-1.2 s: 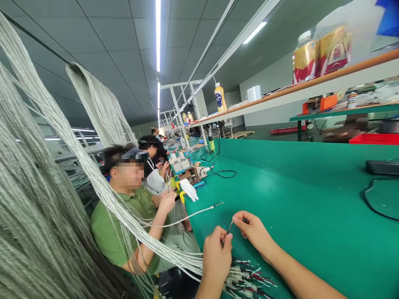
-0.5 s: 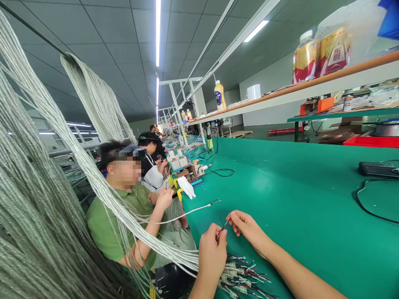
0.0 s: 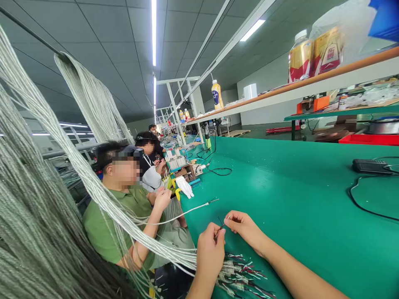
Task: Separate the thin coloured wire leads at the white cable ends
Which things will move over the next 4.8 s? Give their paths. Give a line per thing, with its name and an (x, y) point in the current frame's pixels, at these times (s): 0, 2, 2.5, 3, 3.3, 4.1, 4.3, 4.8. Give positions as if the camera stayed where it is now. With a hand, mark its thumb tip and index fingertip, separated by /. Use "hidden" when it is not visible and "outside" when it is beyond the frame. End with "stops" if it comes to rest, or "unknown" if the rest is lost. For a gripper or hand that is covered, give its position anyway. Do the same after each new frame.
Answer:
white cable with coloured leads: (221, 228) (195, 207) (207, 207) (207, 212) (211, 212) stops
bundle of white cables: (128, 226) (128, 226) (128, 226) (128, 226) (128, 226) (145, 244) stops
left hand: (223, 229)/(222, 237) (201, 203)/(202, 205) (208, 210)/(213, 209) (205, 213)/(204, 210) (179, 267)/(173, 260) (175, 254)/(175, 248) (175, 253)/(175, 249) (188, 256)/(183, 256)

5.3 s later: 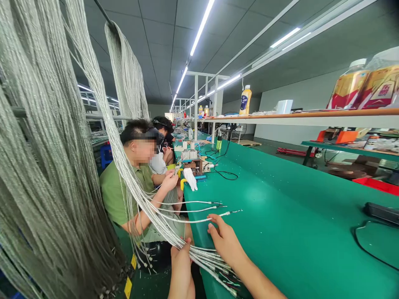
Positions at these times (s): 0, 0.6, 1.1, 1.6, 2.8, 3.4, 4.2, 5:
bundle of white cables: (152, 214) (150, 201) stops
left hand: (191, 239)/(184, 237) (207, 199)/(208, 199) (229, 213)/(232, 209) (228, 211)/(232, 214) (226, 213)/(229, 221) stops
right hand: (211, 225)/(207, 218) (218, 224)/(212, 216) (232, 217)/(230, 217) (237, 210)/(235, 212) (234, 212)/(234, 214) (234, 209)/(233, 214) (234, 209)/(232, 214) (234, 211)/(235, 216)

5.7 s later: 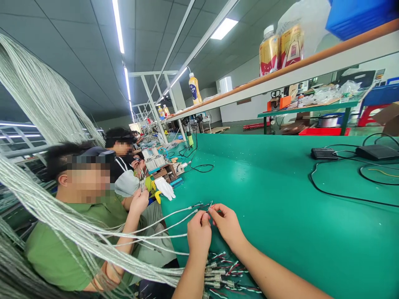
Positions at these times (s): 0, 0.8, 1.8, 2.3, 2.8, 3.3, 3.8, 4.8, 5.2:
right hand: (209, 208)/(211, 215) (209, 215)/(210, 221) (207, 211)/(209, 219) (207, 211)/(207, 215) (206, 211)/(207, 216) (206, 215)/(208, 221) (208, 214)/(209, 222) (211, 216)/(211, 218) (213, 207)/(213, 210)

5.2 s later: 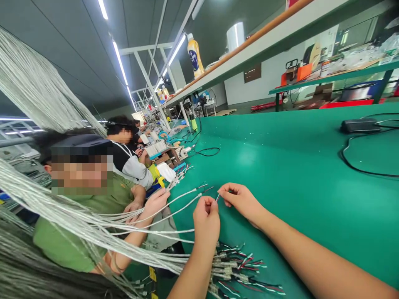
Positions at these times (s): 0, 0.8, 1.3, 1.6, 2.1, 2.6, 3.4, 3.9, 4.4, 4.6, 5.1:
right hand: (220, 192)/(220, 195) (217, 201)/(220, 203) (216, 201)/(218, 204) (216, 201)/(218, 204) (215, 201)/(218, 205) (217, 200)/(218, 204) (221, 199)/(222, 201) (227, 188)/(227, 188) (219, 192)/(221, 197) (219, 192)/(222, 197) (219, 190)/(224, 196)

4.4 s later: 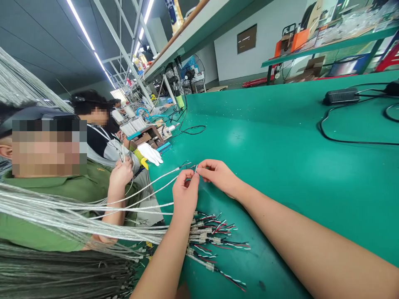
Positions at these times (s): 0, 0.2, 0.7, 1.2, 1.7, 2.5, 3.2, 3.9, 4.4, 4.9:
left hand: (198, 174)/(197, 178) (197, 173)/(198, 176) (197, 172)/(198, 175) (199, 174)/(200, 178) (197, 178)/(198, 175) (194, 177)/(195, 176) (190, 178)/(188, 173) (193, 178)/(189, 173) (193, 177)/(191, 174) (192, 181)/(197, 178)
right hand: (196, 169)/(198, 174) (197, 169)/(200, 174) (196, 167)/(202, 173) (194, 171)/(198, 172) (200, 162)/(201, 167) (198, 171)/(200, 173) (194, 179)/(193, 181) (198, 175)/(196, 180) (198, 174)/(199, 180) (198, 174)/(203, 180)

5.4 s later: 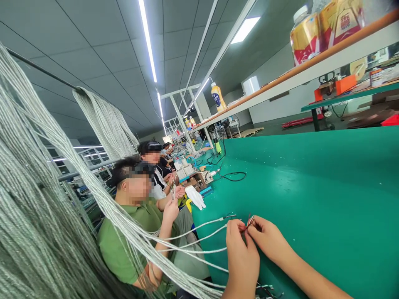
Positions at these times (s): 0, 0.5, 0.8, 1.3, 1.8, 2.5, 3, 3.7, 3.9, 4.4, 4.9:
left hand: (244, 232)/(247, 227) (246, 228)/(250, 229) (242, 224)/(245, 228) (240, 224)/(240, 224) (240, 224)/(243, 229) (244, 225)/(245, 232) stops
right hand: (249, 226)/(253, 231) (252, 222)/(255, 228) (252, 218)/(253, 224) (250, 217)/(251, 223) (244, 222)/(243, 220) (244, 222)/(252, 231) (245, 221)/(249, 228) (245, 223)/(249, 228) (245, 221)/(248, 226) (244, 224)/(245, 226) (245, 230)/(241, 228)

